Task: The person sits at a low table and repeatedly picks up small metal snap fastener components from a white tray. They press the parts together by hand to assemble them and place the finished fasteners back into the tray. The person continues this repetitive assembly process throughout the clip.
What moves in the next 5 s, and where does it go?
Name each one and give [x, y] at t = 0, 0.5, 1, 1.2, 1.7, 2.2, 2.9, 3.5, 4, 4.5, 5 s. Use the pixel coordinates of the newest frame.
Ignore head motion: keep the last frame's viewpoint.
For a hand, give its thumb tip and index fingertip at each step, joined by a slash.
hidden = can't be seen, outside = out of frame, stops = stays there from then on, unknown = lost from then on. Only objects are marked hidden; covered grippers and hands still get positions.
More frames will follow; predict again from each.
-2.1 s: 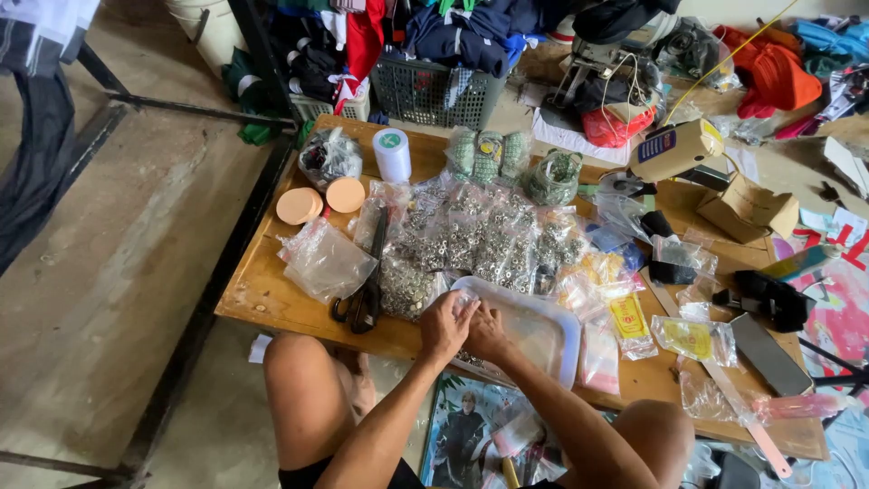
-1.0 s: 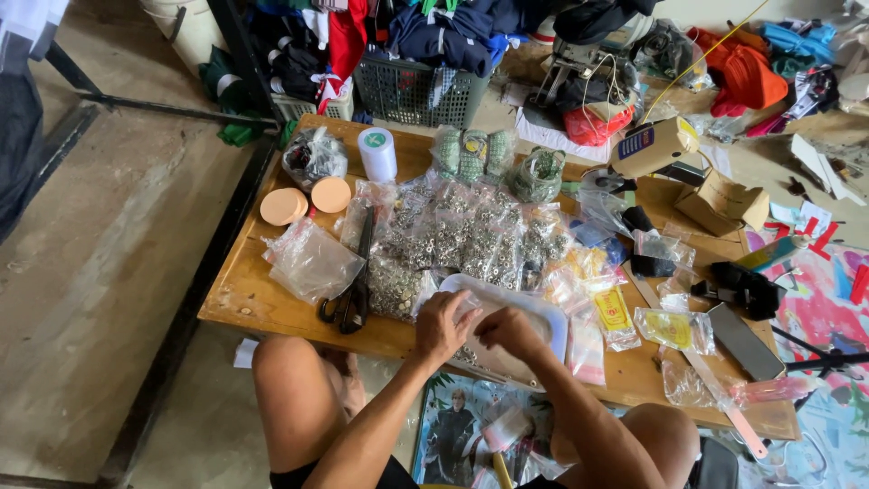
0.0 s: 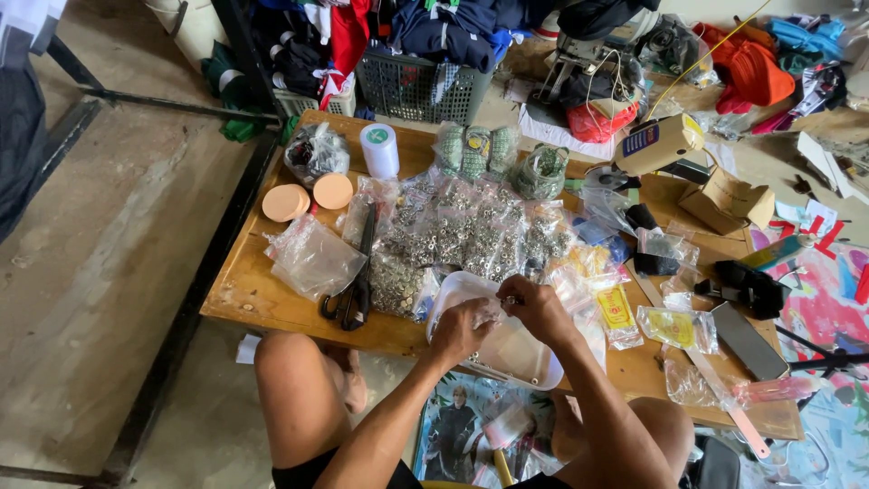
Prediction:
small clear zip bag of metal snaps: [489, 311] [488, 312] [488, 313] [486, 312] [456, 300] [460, 304] [484, 312] [483, 311] [483, 315] [482, 318] [477, 326]
left hand: [496, 324]/[492, 302] [492, 324]/[490, 304] [493, 323]/[489, 304] [494, 318]/[488, 302] [467, 301]/[456, 289] [477, 307]/[464, 290] [485, 321]/[485, 301] [485, 319]/[483, 299] [487, 328]/[486, 298] [481, 311]/[480, 312] [481, 317]/[480, 316]
right hand: [506, 308]/[499, 295] [507, 308]/[503, 289] [504, 306]/[500, 294] [508, 297]/[508, 290] [446, 349]/[453, 338] [481, 356]/[472, 353] [495, 309]/[490, 303] [499, 304]/[496, 294] [498, 310]/[494, 301] [493, 312]/[492, 305] [487, 319]/[486, 314]

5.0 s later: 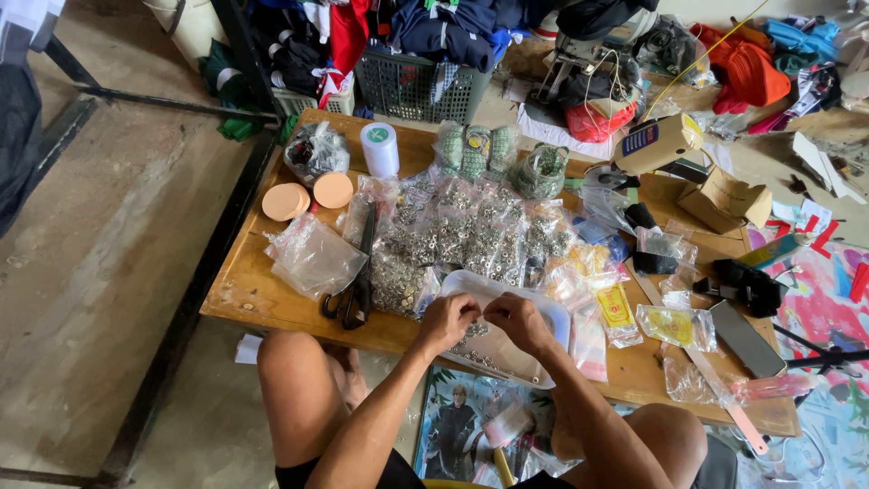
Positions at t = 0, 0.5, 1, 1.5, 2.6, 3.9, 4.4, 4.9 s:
small clear zip bag of metal snaps: [477, 325] [474, 327] [476, 326] [474, 324] [476, 307] [461, 230] hidden hidden
left hand: [480, 315]/[479, 314] [477, 315]/[476, 314] [479, 315]/[476, 317] [476, 310]/[471, 312] [470, 297]/[467, 284] [494, 245]/[489, 216] [487, 287]/[481, 249] [480, 281]/[480, 251]
right hand: [486, 317]/[485, 312] [480, 319]/[479, 315] [481, 318]/[482, 315] [484, 318]/[499, 318] [486, 317]/[488, 322] [503, 323]/[501, 316] [583, 301]/[589, 300] [601, 287]/[616, 278]

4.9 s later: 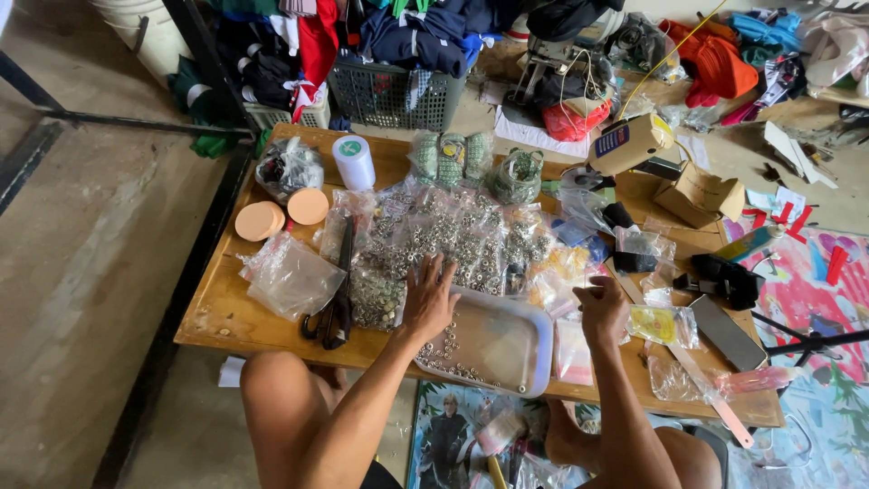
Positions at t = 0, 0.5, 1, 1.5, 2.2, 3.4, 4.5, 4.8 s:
small clear zip bag: [584, 296] [489, 313] [483, 326] [480, 326] [483, 328] [480, 328] [474, 327] [473, 327]
left hand: [457, 293]/[455, 263] [487, 317]/[490, 318] [482, 322]/[479, 324] [484, 318]/[486, 317] [490, 324]/[481, 323] [464, 339]/[463, 331] [495, 343]/[485, 320] [492, 341]/[484, 323]
right hand: [579, 291]/[594, 281] [498, 318]/[498, 304] [494, 319]/[496, 301] [489, 329]/[490, 304] [489, 330]/[489, 326] [496, 316]/[494, 318] [485, 323]/[480, 323] [483, 323]/[477, 323]

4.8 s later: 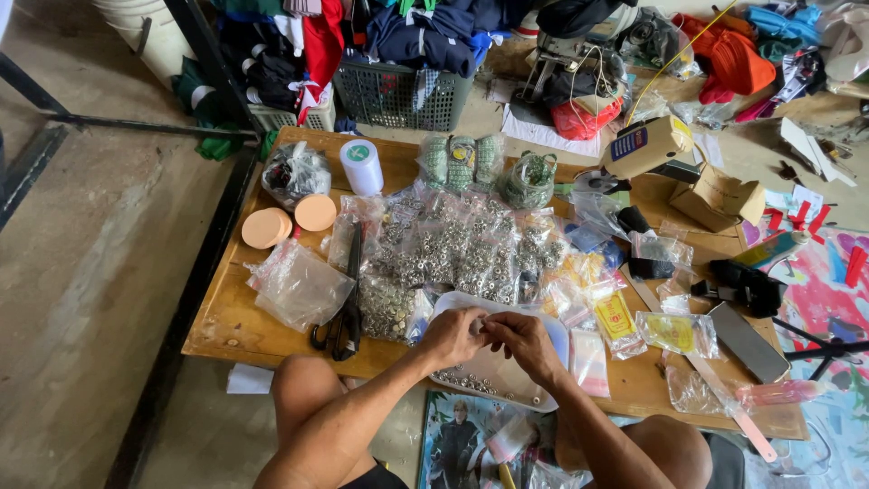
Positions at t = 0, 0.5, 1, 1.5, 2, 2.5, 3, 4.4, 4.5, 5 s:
small clear zip bag: [478, 327] [480, 318] [458, 302] [456, 303] [454, 302] [454, 301] [455, 300] [497, 327] [493, 328] [490, 327]
left hand: [498, 341]/[490, 322] [491, 326]/[480, 317] [474, 306]/[461, 315] [472, 305]/[462, 315] [470, 309]/[453, 319] [467, 307]/[449, 319] [466, 308]/[449, 321] [501, 345]/[491, 324] stops
right hand: [489, 324]/[483, 323] [498, 316]/[491, 313] [466, 353]/[470, 320] [434, 371]/[427, 347] [457, 385]/[453, 389] [473, 365]/[460, 360] [431, 377]/[427, 365] [511, 316]/[511, 304] [506, 317]/[503, 305] [501, 319]/[496, 311]

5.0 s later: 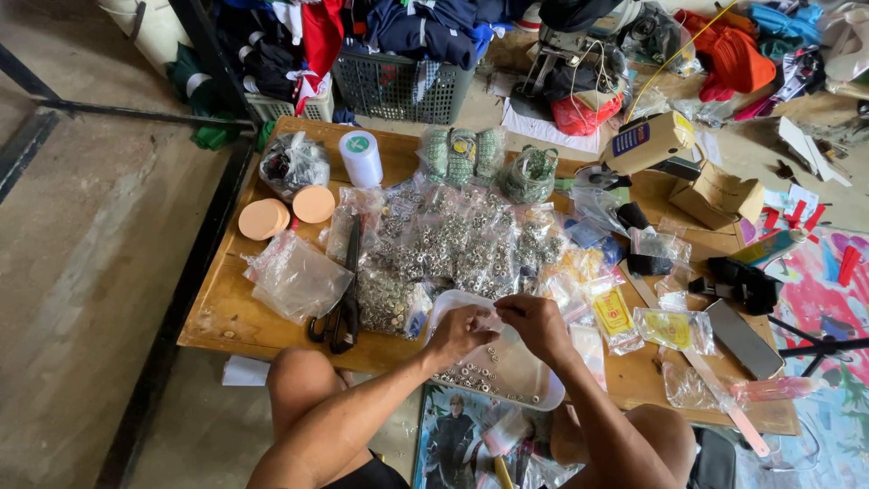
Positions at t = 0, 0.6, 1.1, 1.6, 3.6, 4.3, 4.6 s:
small clear zip bag: [489, 322] [487, 319] [486, 313] [465, 305] [470, 313] [485, 324] [485, 323]
left hand: [500, 339]/[493, 318] [497, 336]/[493, 320] [485, 320]/[485, 316] [481, 310]/[477, 307] [484, 316]/[481, 306] [502, 340]/[501, 319] [504, 335]/[501, 316]
right hand: [500, 314]/[495, 305] [500, 315]/[495, 302] [510, 310]/[503, 303] [479, 361]/[468, 351] [466, 365]/[467, 361] [494, 323]/[486, 319] [499, 323]/[491, 316]

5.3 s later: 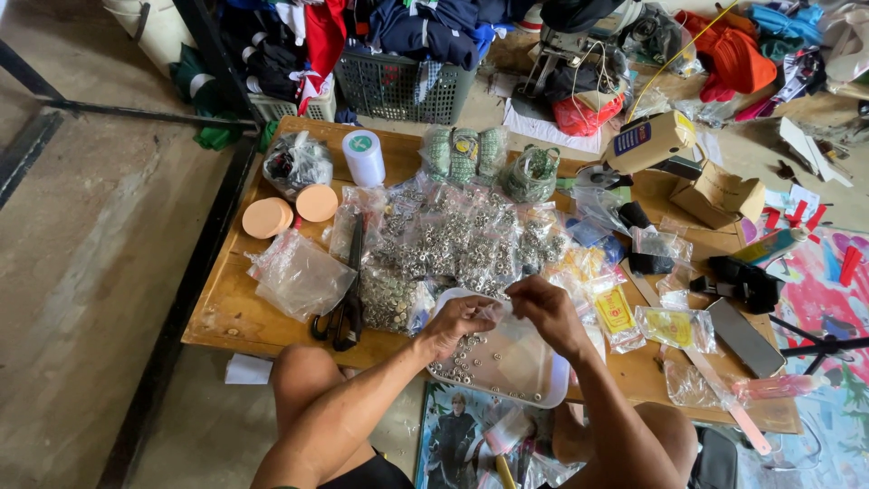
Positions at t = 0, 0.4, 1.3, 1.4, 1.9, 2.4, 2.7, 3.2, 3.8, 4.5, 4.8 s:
small clear zip bag: [492, 312] [485, 310] [460, 295] [458, 295] [460, 297] [462, 299] [461, 301] [464, 300] [490, 318] [488, 320] [484, 322]
left hand: [501, 326]/[502, 306] [500, 317]/[498, 298] [477, 298]/[469, 290] [477, 298]/[468, 289] [478, 301]/[468, 291] [478, 304]/[470, 295] [486, 307]/[478, 298] [485, 310]/[474, 301] [493, 333]/[487, 312] [494, 341]/[492, 313] [485, 337]/[488, 315]
right hand: [512, 306]/[505, 295] [497, 315]/[494, 312] [458, 347]/[456, 336] [456, 336]/[453, 322] [469, 357]/[460, 340] [451, 374]/[430, 349] [444, 379]/[431, 381] [475, 384]/[466, 388] [513, 320]/[509, 310] [507, 316]/[504, 304] [503, 317]/[500, 305]

